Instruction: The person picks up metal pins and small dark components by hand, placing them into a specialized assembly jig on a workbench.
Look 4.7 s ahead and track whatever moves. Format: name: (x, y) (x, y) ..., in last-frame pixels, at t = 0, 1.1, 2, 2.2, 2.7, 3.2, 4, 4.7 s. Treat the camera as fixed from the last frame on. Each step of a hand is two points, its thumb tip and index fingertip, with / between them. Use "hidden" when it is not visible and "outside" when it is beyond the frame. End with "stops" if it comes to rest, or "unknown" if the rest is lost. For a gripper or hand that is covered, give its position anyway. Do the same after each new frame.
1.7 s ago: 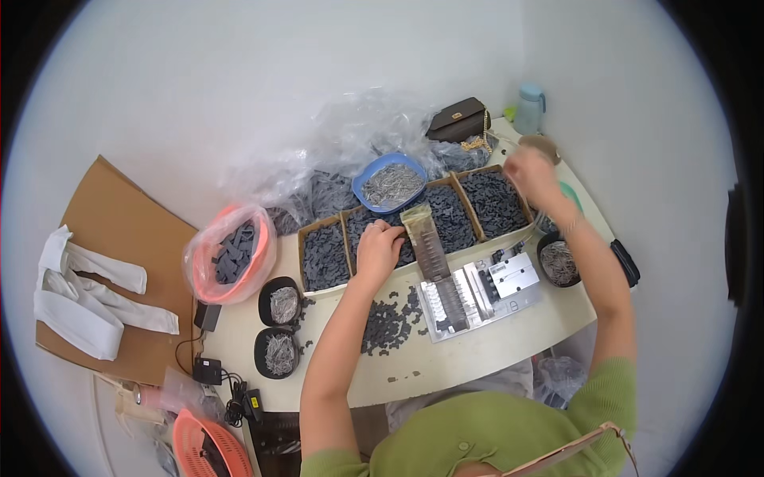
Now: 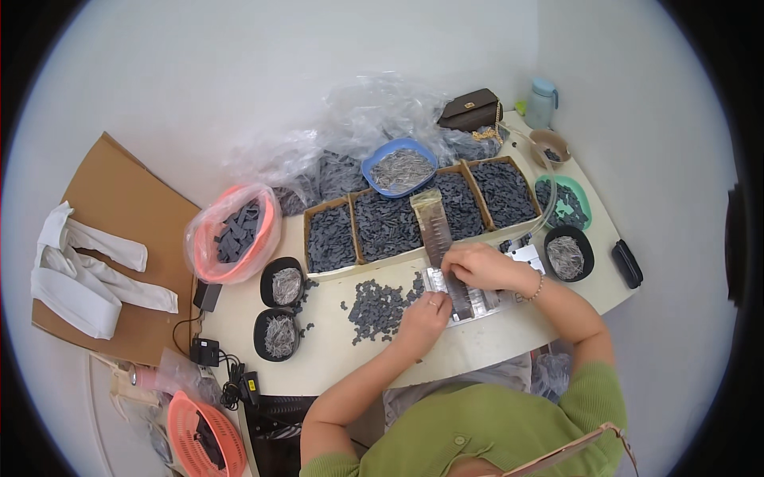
left hand: (440, 313)/(447, 300) (430, 284)/(430, 281) (438, 315)/(444, 295) (433, 325)/(441, 306) (388, 290)/(392, 284) (432, 278)/(431, 273) (437, 292)/(437, 280) (438, 320)/(441, 301)
right hand: (455, 273)/(446, 272) (456, 308)/(445, 297) (449, 277)/(440, 273) (408, 290)/(400, 287) (448, 280)/(444, 273) (456, 299)/(443, 285) (562, 194)/(561, 187) (451, 289)/(445, 281)

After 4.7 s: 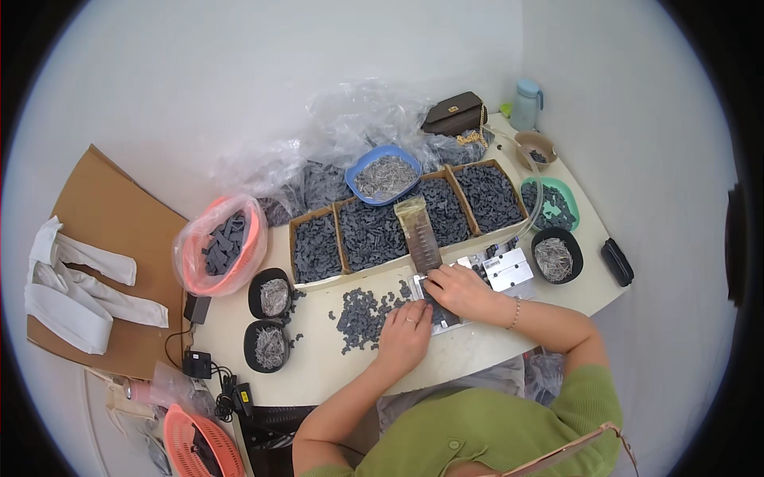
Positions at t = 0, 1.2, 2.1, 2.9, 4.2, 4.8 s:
left hand: (427, 326)/(430, 308) (403, 329)/(409, 313) (264, 343)/(261, 336) (359, 322)/(357, 319) (282, 298)/(281, 294) (297, 287)/(295, 286)
right hand: (439, 295)/(434, 288) (448, 317)/(432, 306) (448, 314)/(430, 301) (551, 260)/(551, 253) (438, 225)/(433, 218) (392, 194)/(392, 191)

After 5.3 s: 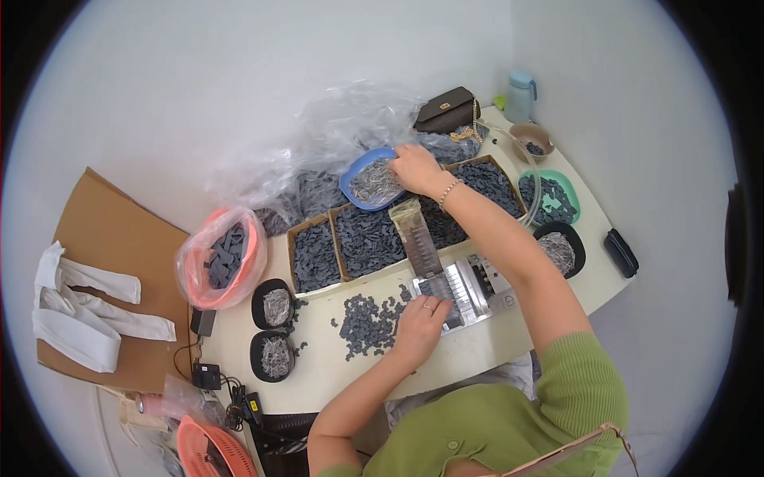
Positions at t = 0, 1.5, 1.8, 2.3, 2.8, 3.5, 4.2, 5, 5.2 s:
brown translucent hinged jig lid: (415, 238) (415, 238) (415, 238) (415, 238) (415, 238) (431, 279) (441, 296) (416, 239) (416, 239)
assembled strip of dark gray links: hidden hidden hidden hidden hidden (435, 306) (431, 299) (427, 291) (358, 262)
left hand: (438, 316)/(447, 306) (442, 309)/(431, 281) (438, 309)/(433, 283) (444, 315)/(434, 282) (442, 328)/(428, 292) (403, 315)/(386, 290) (404, 337)/(397, 314) (416, 300)/(414, 295) (340, 257)/(338, 259)
right hand: (397, 172)/(398, 171) (455, 309)/(444, 286) (461, 316)/(449, 294) (459, 321)/(448, 299) (468, 325)/(449, 301) (433, 283)/(423, 271) (457, 352)/(445, 340) (480, 210)/(474, 204) (481, 213)/(474, 209)

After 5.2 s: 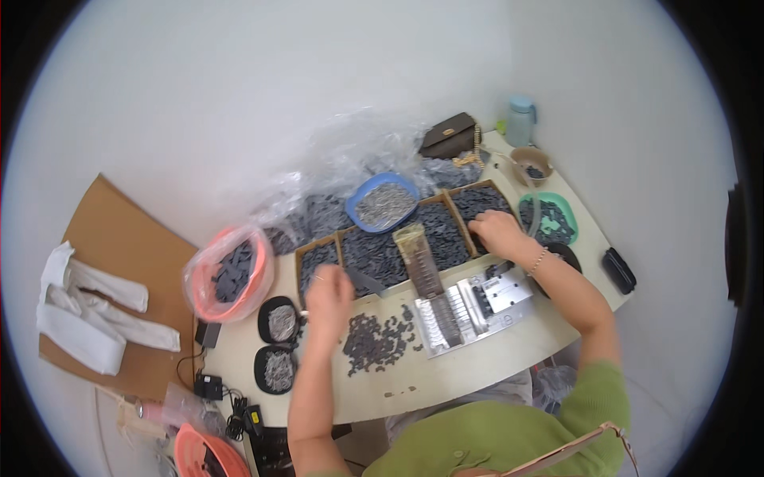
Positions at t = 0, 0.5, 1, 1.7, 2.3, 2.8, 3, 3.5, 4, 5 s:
left hand: (346, 277)/(343, 278) (329, 286)/(328, 283) (430, 338)/(427, 327) (379, 300)/(377, 294) (380, 265)/(377, 263) (434, 340)/(434, 335) (437, 349)/(435, 341) (402, 311)/(403, 305) (406, 325)/(411, 319) (393, 322)/(394, 317)
right hand: (482, 236)/(476, 231) (489, 219)/(484, 215) (469, 297)/(457, 292) (452, 357)/(441, 345) (455, 259)/(447, 256) (442, 242)/(439, 241) (445, 283)/(440, 282) (445, 325)/(440, 319) (453, 341)/(439, 333) (423, 312)/(417, 307)

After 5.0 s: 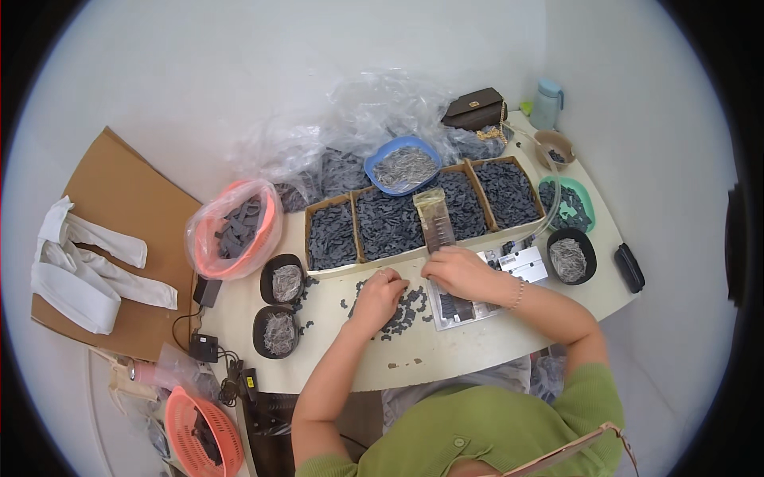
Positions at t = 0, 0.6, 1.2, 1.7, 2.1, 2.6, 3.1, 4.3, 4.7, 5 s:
left hand: (402, 290)/(404, 285) (439, 306)/(446, 292) (384, 297)/(389, 290) (419, 282)/(416, 280) (439, 289)/(437, 278) (435, 297)/(435, 286) (351, 312)/(349, 301) (271, 311)/(267, 312) (273, 315)/(268, 313) (273, 319)/(269, 316)
right hand: (435, 282)/(429, 277) (464, 298)/(455, 290) (419, 294)/(415, 292) (453, 299)/(443, 287) (516, 248)/(510, 236) (557, 213)/(555, 207) (557, 219)/(558, 212) (541, 225)/(536, 203) (566, 204)/(562, 195) (569, 220)/(565, 207)

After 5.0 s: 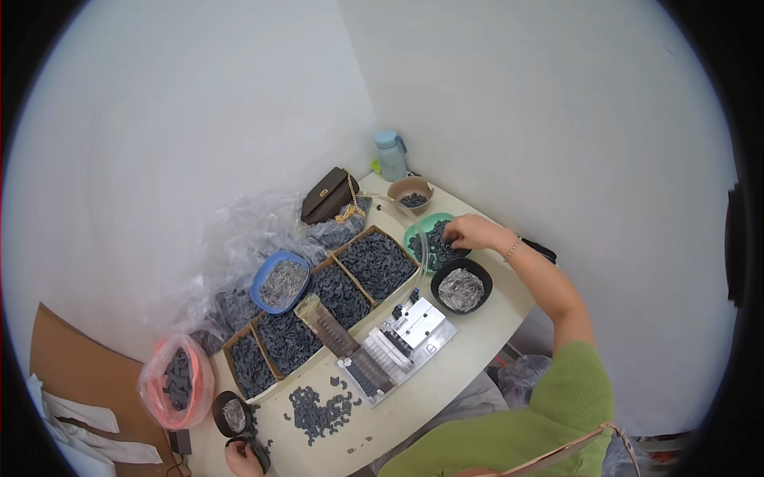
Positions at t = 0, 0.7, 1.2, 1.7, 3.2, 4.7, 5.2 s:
right hand: (456, 247)/(448, 238) (445, 238)/(441, 235) (432, 221)/(424, 217) (438, 253)/(427, 249) (441, 227)/(433, 223) (445, 245)/(442, 243) (464, 240)/(461, 235)

